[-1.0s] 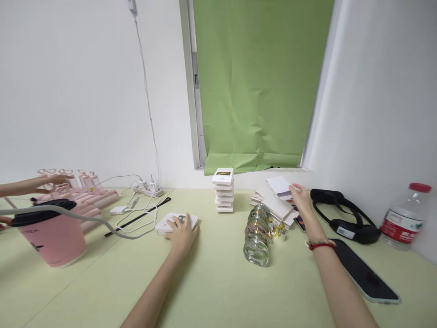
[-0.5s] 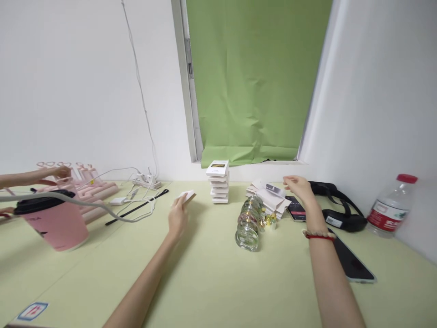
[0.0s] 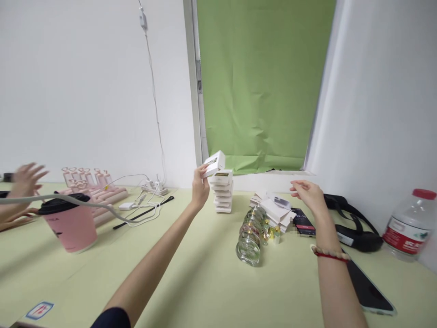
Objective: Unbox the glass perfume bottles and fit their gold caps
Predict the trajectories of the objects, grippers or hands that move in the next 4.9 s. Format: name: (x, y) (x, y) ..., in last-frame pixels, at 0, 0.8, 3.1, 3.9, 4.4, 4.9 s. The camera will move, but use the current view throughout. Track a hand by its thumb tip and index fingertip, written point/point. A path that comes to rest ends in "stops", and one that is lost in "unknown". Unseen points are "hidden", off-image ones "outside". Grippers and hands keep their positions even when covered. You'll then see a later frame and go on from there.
small white perfume box: (214, 164) (224, 170) (178, 171) stops
stack of white boxes: (223, 192) (223, 194) (181, 194) stops
row of glass perfume bottles: (254, 225) (254, 225) (254, 225) (255, 223) (252, 224) (245, 223)
round glass perfume bottle: (249, 252) (249, 252) (249, 252) (251, 244) (250, 242) (243, 239)
left hand: (205, 177)/(207, 171) (227, 196)/(205, 182) (192, 212)/(164, 208) (263, 261)/(248, 220) (257, 254)/(245, 222) (247, 243)/(236, 217)
right hand: (293, 184)/(291, 185) (291, 183)/(289, 183) (282, 195)/(282, 194) unknown

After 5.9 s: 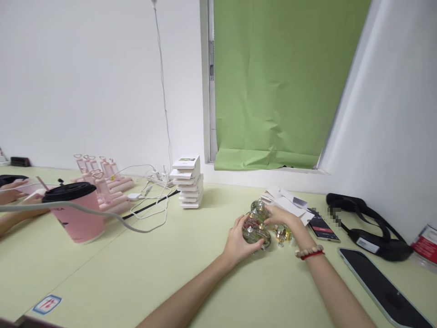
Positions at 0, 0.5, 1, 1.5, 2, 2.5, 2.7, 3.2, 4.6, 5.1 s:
round glass perfume bottle: (257, 237) (256, 235) (253, 230) (252, 231) (250, 230) (249, 230) (249, 230) (248, 234) (250, 230) (254, 236)
left hand: (262, 241)/(252, 214) (262, 242)/(250, 214) (264, 238)/(248, 212) (262, 238)/(249, 213) (262, 237)/(249, 214) (261, 235)/(250, 214) (260, 234)/(249, 215) (257, 232)/(249, 215) (259, 234)/(241, 212) (258, 241)/(247, 218)
right hand: (265, 224)/(259, 213) (261, 221)/(263, 219) (268, 251)/(276, 244) (265, 247)/(269, 242) (266, 241)/(269, 240) (268, 235)/(270, 232) (276, 226)/(270, 209) (263, 237)/(258, 201) unknown

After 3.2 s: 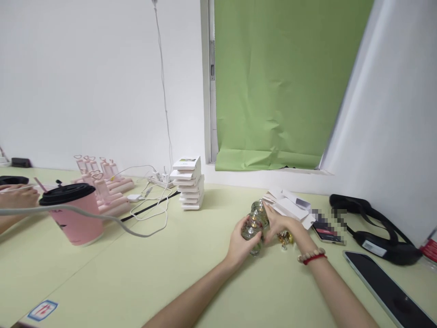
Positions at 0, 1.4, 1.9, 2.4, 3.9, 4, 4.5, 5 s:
row of glass perfume bottles: (257, 216) (255, 215) (253, 217) (244, 213) (233, 209) stops
round glass perfume bottle: (251, 236) (252, 233) (255, 239) (244, 232) (230, 224) stops
left hand: (260, 234)/(251, 217) (262, 236)/(243, 214) (261, 244)/(250, 220) (247, 236)/(234, 216) (234, 230)/(226, 213) (235, 230)/(227, 213) stops

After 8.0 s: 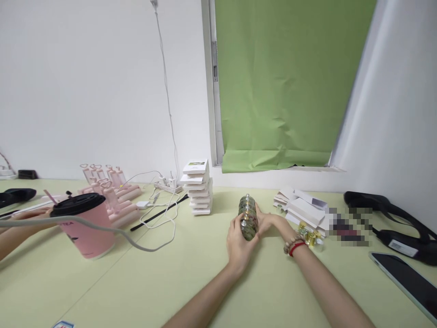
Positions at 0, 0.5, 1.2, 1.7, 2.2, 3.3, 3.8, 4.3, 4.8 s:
row of glass perfume bottles: (248, 210) (240, 207) (234, 204) (233, 204) (231, 203) (233, 202) (235, 202) (237, 203) (237, 205)
round glass perfume bottle: (249, 228) (241, 222) (229, 218) (231, 218) (232, 218) (232, 215) (228, 214) (230, 216) (233, 219)
left hand: (256, 234)/(245, 215) (246, 228)/(238, 213) (234, 221)/(225, 207) (236, 221)/(226, 208) (239, 219)/(224, 205) (244, 220)/(221, 202) (233, 215)/(220, 207) (229, 219)/(225, 210) (232, 222)/(232, 216)

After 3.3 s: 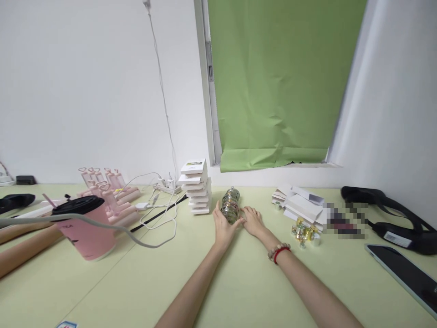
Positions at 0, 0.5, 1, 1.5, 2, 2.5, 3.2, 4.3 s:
round glass perfume bottle: (230, 213) (227, 213) (229, 215) (232, 217) (253, 230) (257, 234) (257, 233) (273, 247)
small spray nozzle: hidden hidden hidden hidden (279, 244) (277, 242) (278, 244) (281, 228)
left hand: (242, 218)/(219, 201) (232, 213)/(218, 206) (227, 217)/(224, 208) (231, 220)/(231, 214) (246, 226)/(252, 219) (243, 222)/(251, 225) (247, 223)/(253, 226) (281, 246)/(274, 245)
right hand: (242, 217)/(240, 210) (250, 232)/(246, 226) (277, 253)/(274, 244) (282, 252)/(286, 240) (287, 243)/(279, 244) (281, 245)/(275, 243) (279, 245)/(277, 245) (285, 229)/(278, 225)

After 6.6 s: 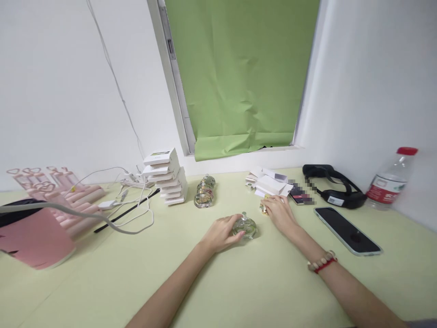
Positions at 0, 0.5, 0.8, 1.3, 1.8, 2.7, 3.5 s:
shiny gold cap: (264, 208) (262, 207) (251, 205) (249, 205) (249, 206) (246, 213) (246, 220)
left hand: (244, 231)/(245, 218) (239, 215)/(242, 207) (242, 215)/(245, 212) (243, 217)/(246, 212) (246, 220)/(247, 217) (248, 222)/(245, 213) (255, 232)/(251, 223)
right hand: (267, 205)/(260, 205) (261, 199)/(255, 196) (254, 203)/(249, 199) (254, 201)/(250, 198) (254, 203)/(249, 198) (250, 209)/(244, 204) (248, 214)/(245, 216)

